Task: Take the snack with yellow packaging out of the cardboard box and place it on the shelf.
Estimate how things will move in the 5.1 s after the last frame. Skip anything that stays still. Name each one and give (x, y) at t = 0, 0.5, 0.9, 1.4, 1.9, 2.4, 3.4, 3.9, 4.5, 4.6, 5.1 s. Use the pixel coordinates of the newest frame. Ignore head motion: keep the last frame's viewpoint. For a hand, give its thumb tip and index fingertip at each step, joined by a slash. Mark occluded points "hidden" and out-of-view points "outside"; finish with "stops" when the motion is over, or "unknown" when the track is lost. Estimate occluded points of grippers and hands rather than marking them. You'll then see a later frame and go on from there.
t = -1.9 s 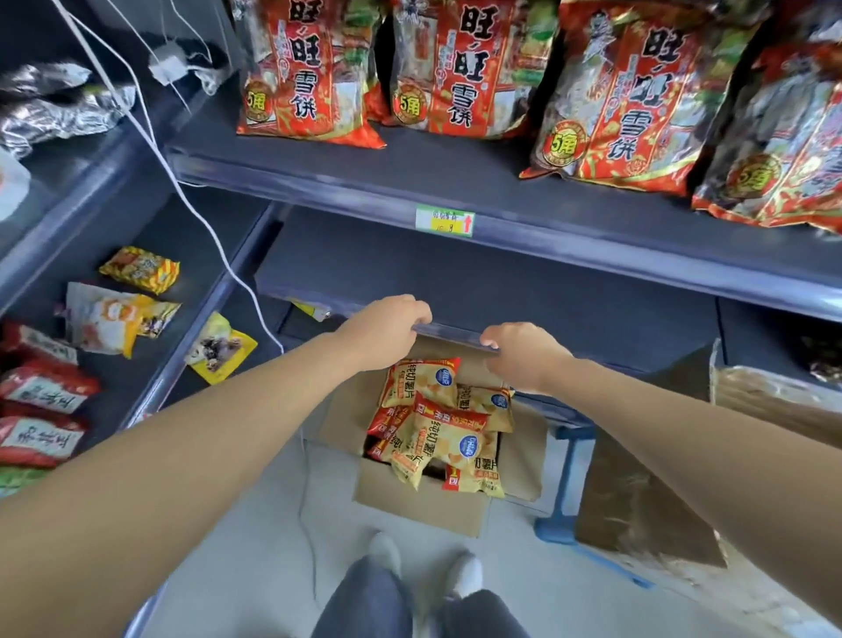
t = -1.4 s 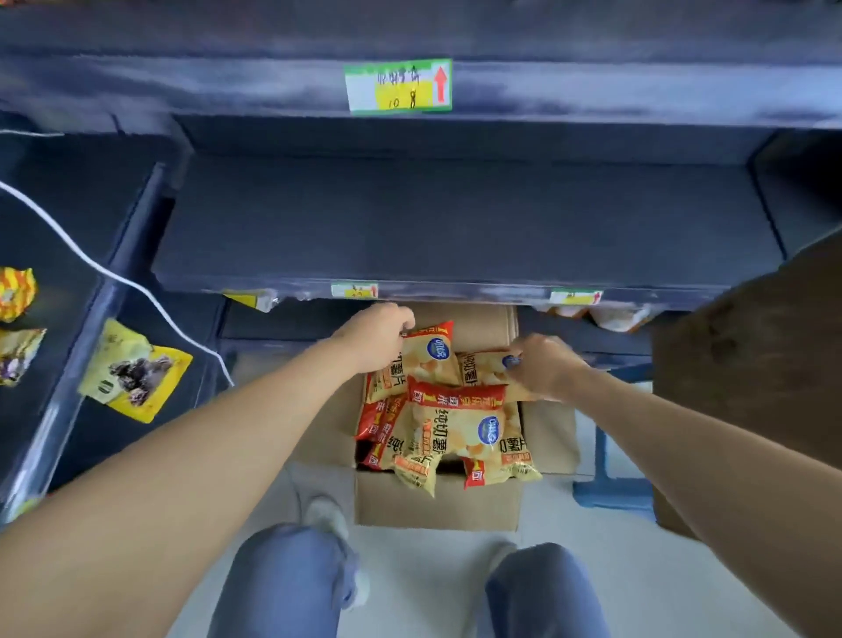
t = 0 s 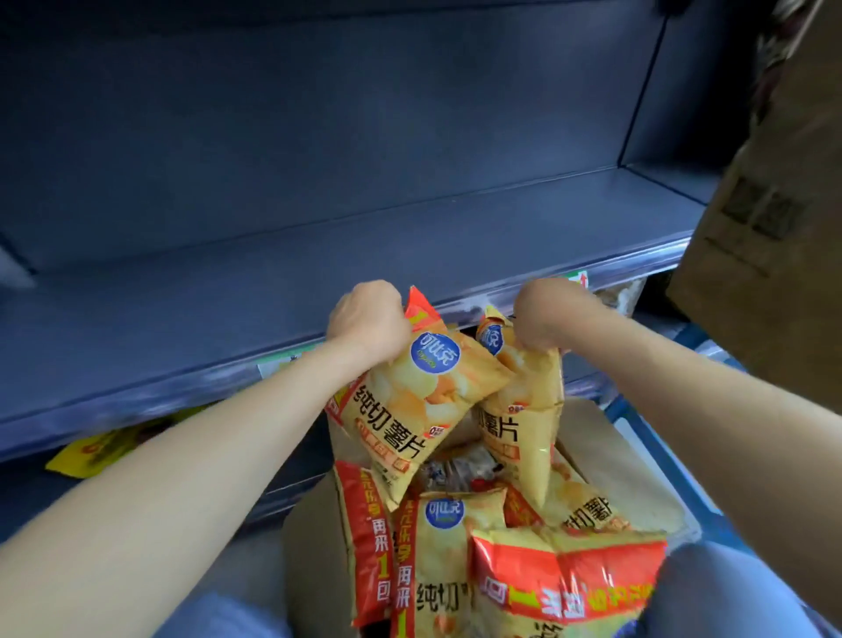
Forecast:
yellow potato chip bag: (414, 395) (249, 261) (146, 225) (158, 219) (197, 223) (204, 214) (186, 209) stops
yellow potato chip bag: (520, 401) (388, 249) (307, 234) (271, 195) (281, 190) stops
yellow potato chip bag: (566, 588) (566, 588) (566, 588) (566, 588) (566, 588) (566, 588) (566, 588) (566, 588) (433, 530) (437, 529) (435, 500)
left hand: (392, 317)/(392, 324) (169, 194)/(176, 214) (57, 184)/(69, 198) (75, 185)/(85, 194) (213, 254)/(145, 206) (217, 253)/(157, 194) (250, 241)/(245, 215) (349, 332)/(357, 317) (393, 497)/(410, 466) (398, 510)/(422, 459) (431, 487)/(442, 446)
right hand: (535, 319)/(538, 329) (415, 157)/(392, 142) (310, 138)/(298, 126) (305, 129)/(298, 122) (275, 207)/(318, 128) (310, 220)/(302, 166) (318, 246)/(317, 230) (402, 311)/(401, 295) (453, 410)/(447, 396) (476, 427)/(465, 412) (532, 475)/(551, 460)

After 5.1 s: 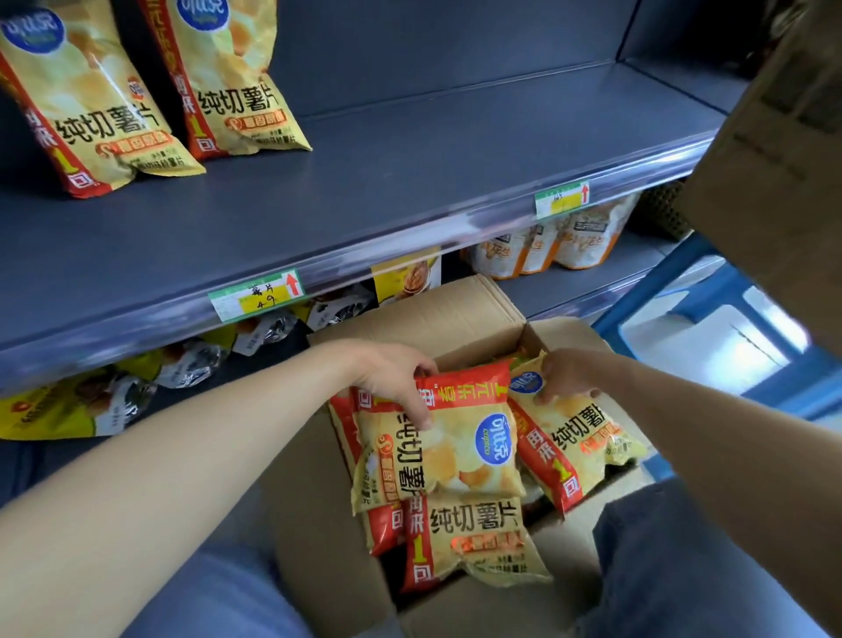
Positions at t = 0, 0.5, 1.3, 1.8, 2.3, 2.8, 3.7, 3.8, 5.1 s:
yellow potato chip bag: (438, 438) (442, 381) (433, 215) (94, 88) (99, 126) (100, 133) (72, 86) stops
yellow potato chip bag: (568, 429) (560, 429) (567, 245) (298, 96) (251, 111) (252, 114) (239, 67) stops
yellow potato chip bag: (368, 493) (368, 493) (368, 493) (368, 493) hidden hidden (372, 479) (375, 478) (261, 235)
yellow potato chip bag: (467, 526) (467, 526) (467, 526) (467, 526) (467, 526) (467, 526) (467, 526) (453, 506) (367, 147)
left hand: (434, 427)/(439, 382) (439, 389)/(439, 346) (447, 198)/(417, 160) (61, 59)/outside (75, 129)/(21, 115) (59, 117)/outside (373, 416)/(348, 405) (371, 421)/(345, 408) (193, 135)/(188, 110)
right hand: (532, 405)/(548, 388) (557, 403)/(572, 396) (609, 174)/(599, 190) (325, 32)/(321, 61) (256, 74)/(270, 87) (251, 123)/(297, 89) (459, 419)/(493, 405) (465, 434)/(495, 410) (439, 57)/(431, 39)

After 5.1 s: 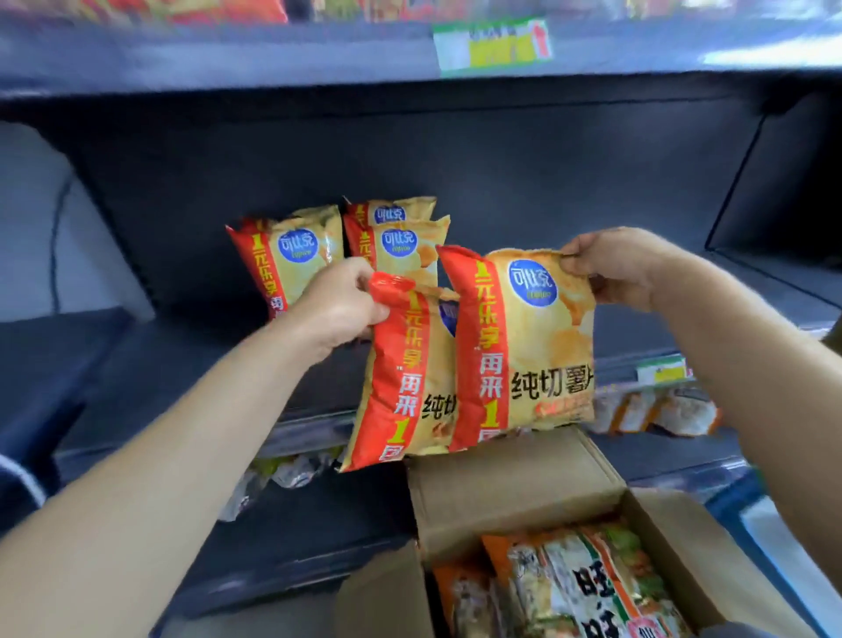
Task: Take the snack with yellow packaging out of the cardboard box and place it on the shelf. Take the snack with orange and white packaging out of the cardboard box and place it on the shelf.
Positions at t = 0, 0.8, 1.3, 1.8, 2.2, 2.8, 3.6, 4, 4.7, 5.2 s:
yellow potato chip bag: (408, 375) (316, 336) (301, 311) (298, 307) stops
yellow potato chip bag: (522, 342) (421, 299) (414, 294) stops
orange and white rice cracker bag: (585, 585) (585, 585) (585, 585) (585, 585) (585, 585) (587, 616) (614, 503) (692, 310) (631, 214) (616, 214)
left hand: (387, 308)/(391, 295) (335, 315)/(245, 287) (312, 328)/(234, 276) (316, 340)/(223, 289) (468, 399)/(457, 373) (551, 582)/(514, 582) (613, 474)/(577, 421) (613, 263)/(600, 241) (539, 217)/(532, 213) (537, 232)/(512, 224)
right hand: (561, 268)/(559, 261) (417, 326)/(469, 272) (419, 324)/(438, 299) (424, 329)/(469, 292) (503, 382)/(517, 390) (629, 598)/(641, 591) (648, 494)/(640, 507) (687, 289)/(688, 307) (613, 207)/(623, 204) (597, 229)/(616, 220)

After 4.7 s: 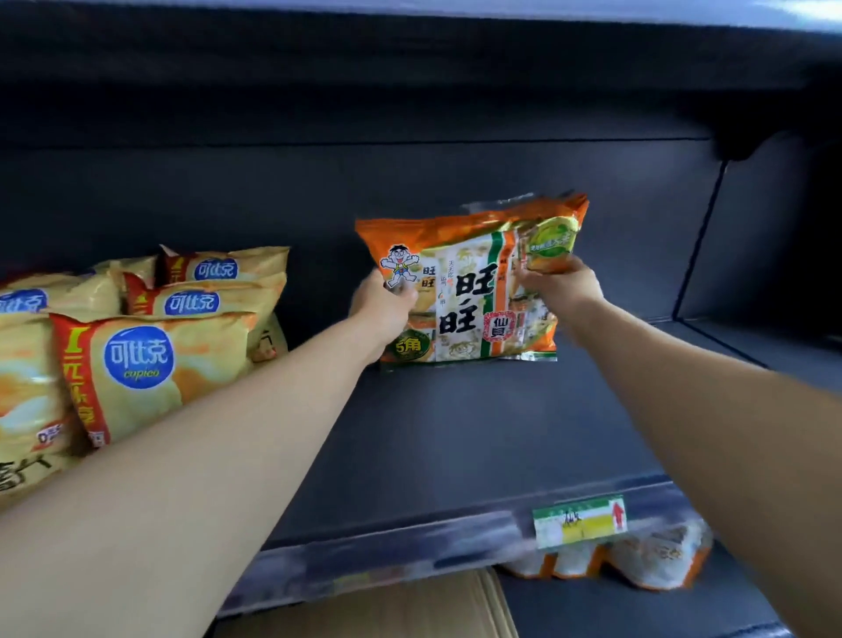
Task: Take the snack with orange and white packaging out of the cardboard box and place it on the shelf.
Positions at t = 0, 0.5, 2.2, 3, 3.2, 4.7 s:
orange and white rice cracker bag: (467, 287) (469, 284) hidden (457, 220) stops
orange and white rice cracker bag: hidden hidden outside outside outside (489, 326)
left hand: (411, 281)/(407, 275) (424, 300)/(401, 288) outside outside outside (460, 352)/(398, 305)
right hand: (515, 271)/(532, 266) (507, 298)/(539, 286) outside outside outside (533, 337)/(557, 316)

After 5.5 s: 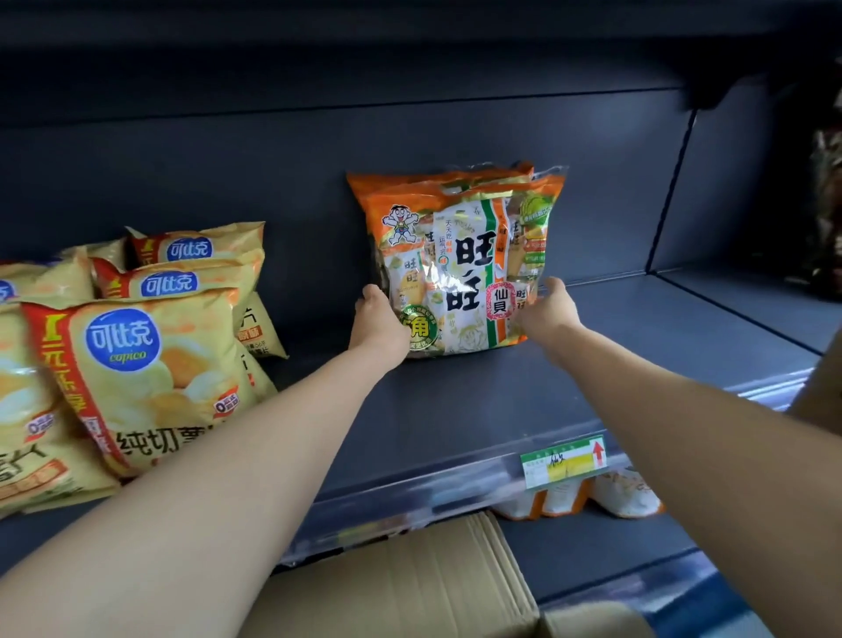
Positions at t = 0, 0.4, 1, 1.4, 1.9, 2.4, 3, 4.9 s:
orange and white rice cracker bag: (460, 267) (358, 224) stops
left hand: (401, 327)/(380, 300) (425, 389)/(431, 374) outside outside outside outside (521, 611)/(431, 525) outside
right hand: (522, 308)/(541, 286) (501, 378)/(496, 379) outside outside outside outside (690, 540)/(649, 539) outside

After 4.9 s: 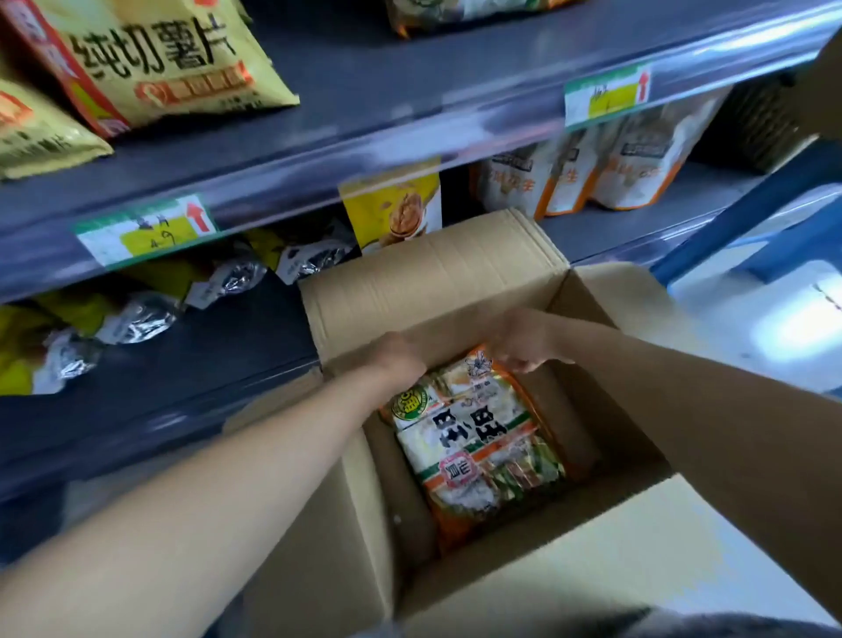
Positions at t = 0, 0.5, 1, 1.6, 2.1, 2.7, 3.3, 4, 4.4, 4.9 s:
orange and white rice cracker bag: (471, 441) (477, 443) (478, 442) (483, 464) (485, 440) (623, 211) outside outside outside outside
left hand: (415, 366)/(415, 377) (424, 417)/(400, 407) (448, 414)/(414, 380) (455, 438)/(422, 398) (451, 425)/(439, 408) (521, 214)/(513, 197) outside outside outside outside
right hand: (492, 355)/(491, 358) (505, 414)/(513, 416) (519, 429)/(529, 444) (519, 439)/(529, 426) (535, 404)/(523, 411) (698, 75)/(663, 103) outside outside outside outside

